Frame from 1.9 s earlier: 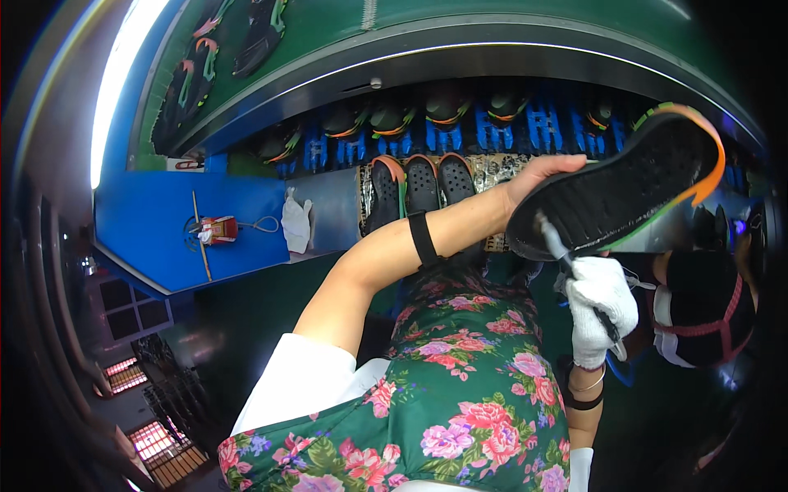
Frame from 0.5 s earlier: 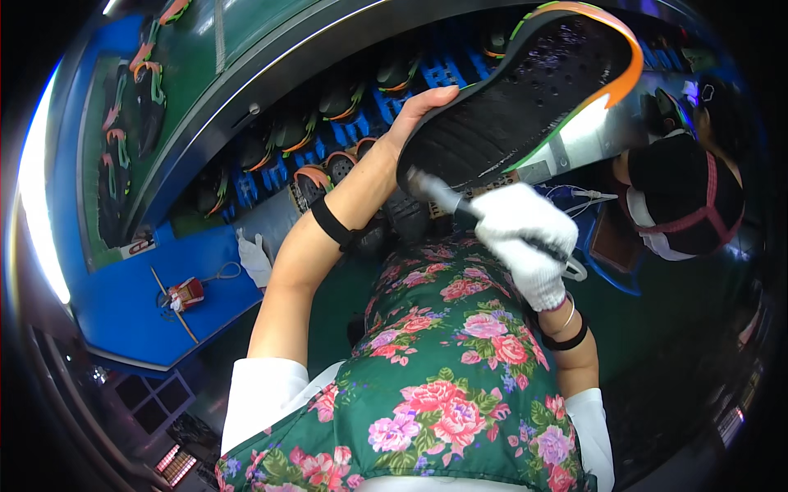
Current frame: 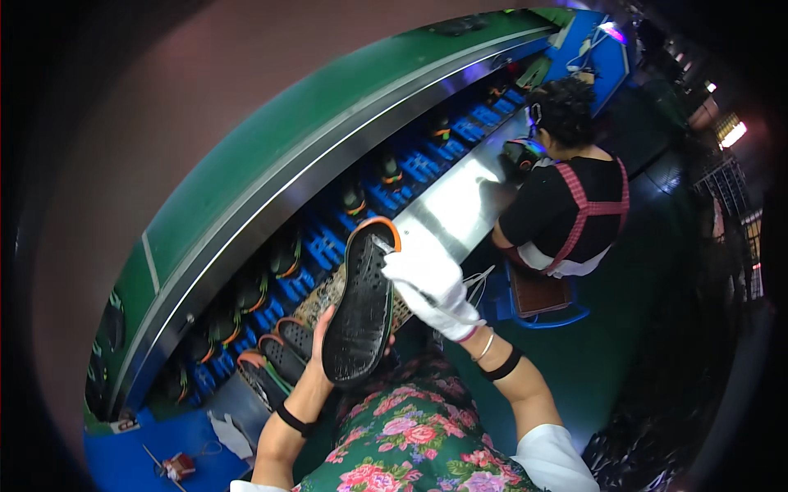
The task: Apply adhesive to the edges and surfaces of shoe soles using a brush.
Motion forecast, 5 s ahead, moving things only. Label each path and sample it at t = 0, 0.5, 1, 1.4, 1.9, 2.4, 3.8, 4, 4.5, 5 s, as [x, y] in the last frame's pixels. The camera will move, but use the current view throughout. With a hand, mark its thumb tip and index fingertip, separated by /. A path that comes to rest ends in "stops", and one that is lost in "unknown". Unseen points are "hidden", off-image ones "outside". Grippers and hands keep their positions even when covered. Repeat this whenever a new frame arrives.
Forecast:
adhesive brush with hose: [401, 261] [392, 316] [415, 309] [404, 308] [380, 321] [383, 307] [389, 301] [387, 300] [396, 296] [409, 293]
black sole with orange-green trim: [362, 301] [337, 302] [340, 319] [348, 315] stops
black sole with orange-green trim: [262, 379] [262, 379] [262, 379] [262, 379] [268, 381] [260, 383] [268, 377] [257, 378] [152, 262] [141, 222]
left hand: [331, 302]/[378, 303] [311, 311]/[338, 301] [330, 333]/[345, 324] [328, 376]/[321, 368] [311, 388]/[268, 386] [310, 394]/[267, 389] [294, 376]/[254, 370] [282, 379]/[246, 375] [164, 242]/[123, 224] [160, 228]/[128, 218]
right hand: [397, 288]/[386, 279] [398, 324]/[394, 312] [418, 312]/[414, 302] [409, 311]/[404, 303] [387, 319]/[381, 309] [389, 305]/[384, 292] [399, 298]/[393, 285] [397, 297]/[392, 284] [409, 292]/[403, 281] [421, 291]/[417, 280]

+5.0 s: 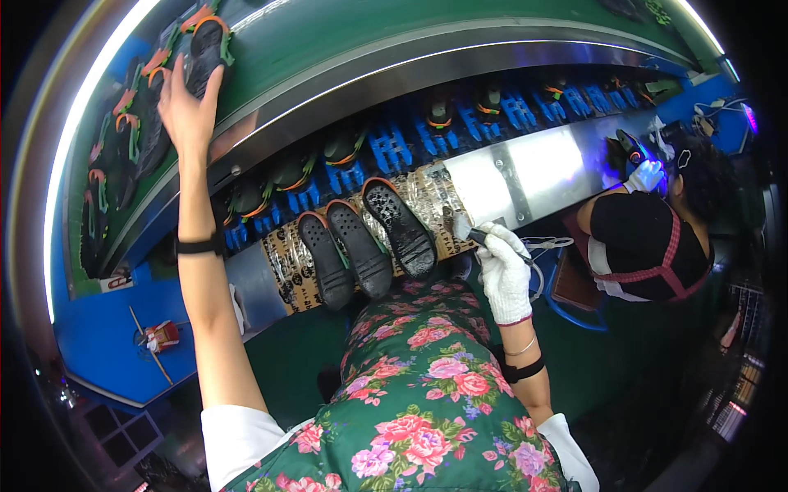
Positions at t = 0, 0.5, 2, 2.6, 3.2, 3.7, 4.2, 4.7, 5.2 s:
adhesive brush with hose: [480, 237] [479, 233] [512, 245] [503, 232] [515, 230] [531, 229] [534, 222] [542, 218] [552, 214]
black sole with orange-green trim: [204, 59] [219, 60] [282, 2] [210, 71] stops
black sole with orange-green trim: [325, 261] [323, 247] hidden [297, 14] stops
black sole with orange-green trim: [361, 250] [361, 250] [361, 250] [360, 242] [348, 238] outside outside outside outside
left hand: [227, 71]/[189, 54] [344, 252]/[303, 232] [312, 21]/outside [371, 232]/[326, 214] [357, 227]/[313, 200] outside outside [579, 24]/outside [594, 16]/[594, 4]
right hand: [494, 242]/[495, 229] [493, 237]/[491, 224] [523, 254]/[524, 242] [516, 236]/[517, 225] [525, 236]/[524, 226] [545, 236]/[545, 227] [541, 227]/[541, 220] [547, 223]/[546, 213] [553, 222]/[554, 214]

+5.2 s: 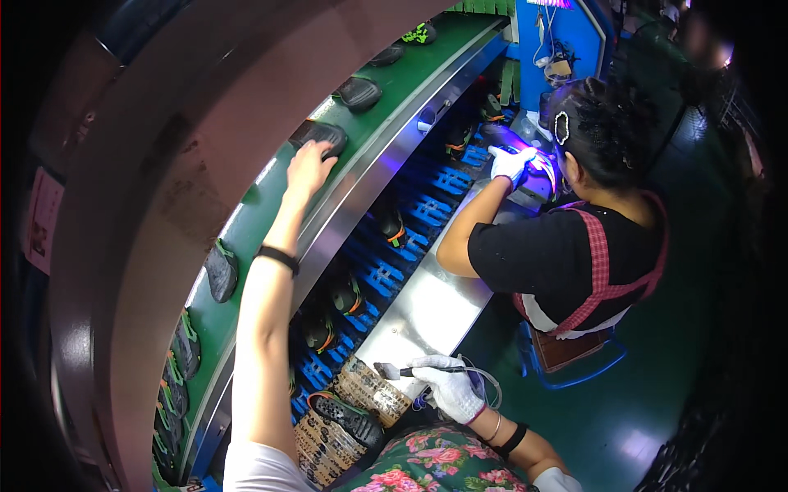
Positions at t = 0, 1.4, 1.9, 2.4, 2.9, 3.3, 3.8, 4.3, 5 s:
adhesive brush with hose: [410, 371] [354, 414] [340, 421] [325, 425] [321, 404] [320, 418] [324, 427] [330, 443] [337, 447]
black sole with orange-green trim: [319, 138] [358, 439] [343, 430] [353, 410] [348, 406] [346, 398] [336, 396] [312, 398] [297, 393]
left hand: [327, 162]/[321, 147] [320, 423]/[379, 413] [305, 420]/[345, 408] [316, 419]/[372, 392] [313, 411]/[355, 381] [314, 410]/[350, 390] [301, 402]/[351, 381] [279, 403]/[337, 390] [260, 401]/[315, 380]
right hand: [416, 377]/[411, 371] [372, 424]/[356, 418] [356, 429]/[348, 426] [349, 445]/[327, 435] [342, 435]/[322, 424] [339, 444]/[321, 434] [346, 443]/[328, 440] [347, 460]/[330, 456] [354, 462]/[337, 459]

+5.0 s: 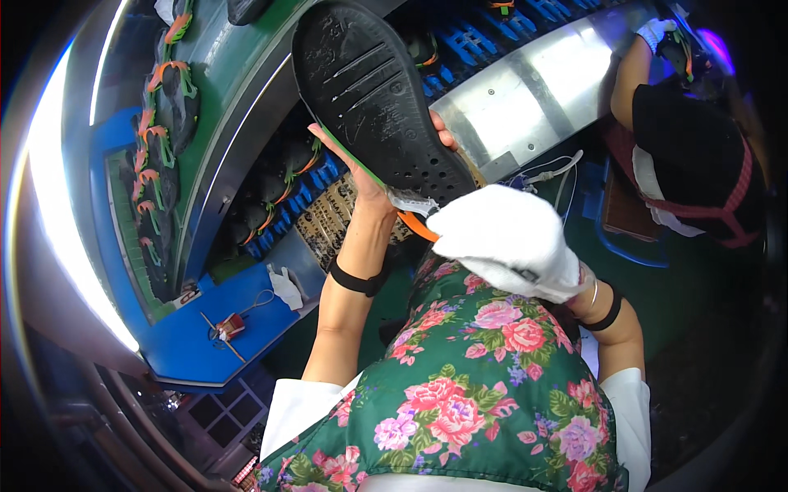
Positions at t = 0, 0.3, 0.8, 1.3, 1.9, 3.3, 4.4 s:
adhesive brush with hose: [443, 216] [448, 218] [457, 229] [465, 225] [479, 204] [487, 187] [504, 111]
black sole with orange-green trim: [382, 117] [375, 113] [378, 111] [385, 95] [403, 96] [434, 124] [468, 147]
left hand: [302, 137]/[418, 100] [304, 134]/[417, 102] [300, 130]/[426, 101] [291, 115]/[423, 76] [309, 102]/[439, 69] [388, 94]/[463, 105] [410, 156]/[485, 137]
right hand: [461, 250]/[446, 240] [469, 251]/[455, 241] [478, 258]/[466, 250] [480, 261]/[467, 254] [497, 230]/[497, 222] [500, 205]/[497, 195] [517, 161]/[499, 138]

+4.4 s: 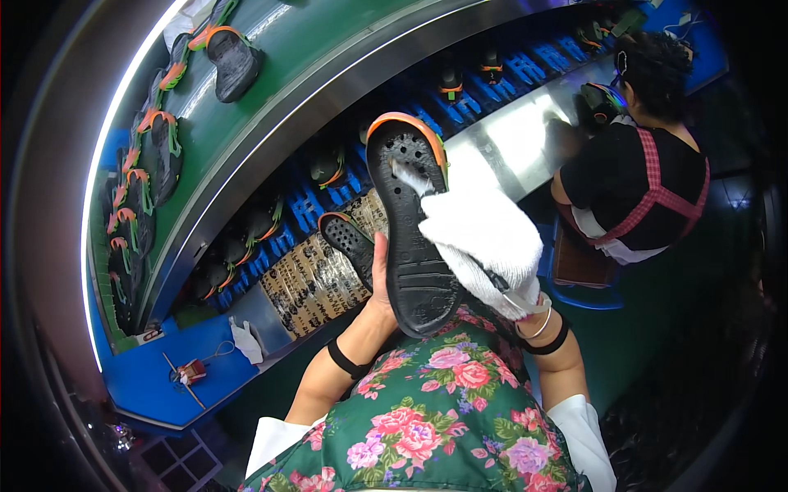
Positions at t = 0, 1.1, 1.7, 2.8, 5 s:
adhesive brush with hose: [437, 202] [421, 222] [413, 256] [419, 258] [421, 258]
black sole with orange-green trim: [415, 224] [393, 192] [378, 165] [399, 161] [437, 155]
left hand: [365, 231]/[430, 215] [360, 202]/[424, 179] [344, 177]/[426, 152] [333, 155]/[425, 146] [375, 146]/[430, 150]
right hand: [447, 240]/[431, 225] [439, 252]/[430, 240] [430, 271]/[426, 265] [431, 288]/[420, 283] [439, 289]/[417, 286]

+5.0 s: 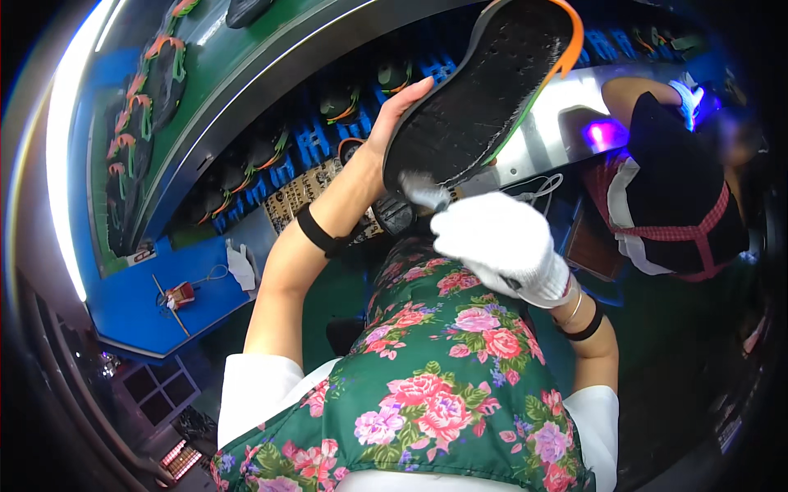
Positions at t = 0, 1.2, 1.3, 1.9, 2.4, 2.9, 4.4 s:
adhesive brush with hose: [453, 209] [505, 200] [505, 204] [489, 192] [471, 190] [463, 189] [501, 163]
black sole with orange-green trim: [384, 203] [384, 203] [384, 203] [376, 185] [319, 211] [285, 223] hidden
black sole with orange-green trim: [483, 101] outside stops
left hand: [415, 78]/[474, 94] outside outside [391, 160]/[333, 152] [334, 195]/[283, 180] [312, 190]/[278, 177] [327, 75]/[351, 75]
right hand: [466, 247]/[446, 240] [513, 211]/[515, 197] [513, 212]/[513, 198] [500, 199]/[499, 184] [483, 194]/[481, 180] [469, 196]/[467, 182] [517, 179]/[523, 159]

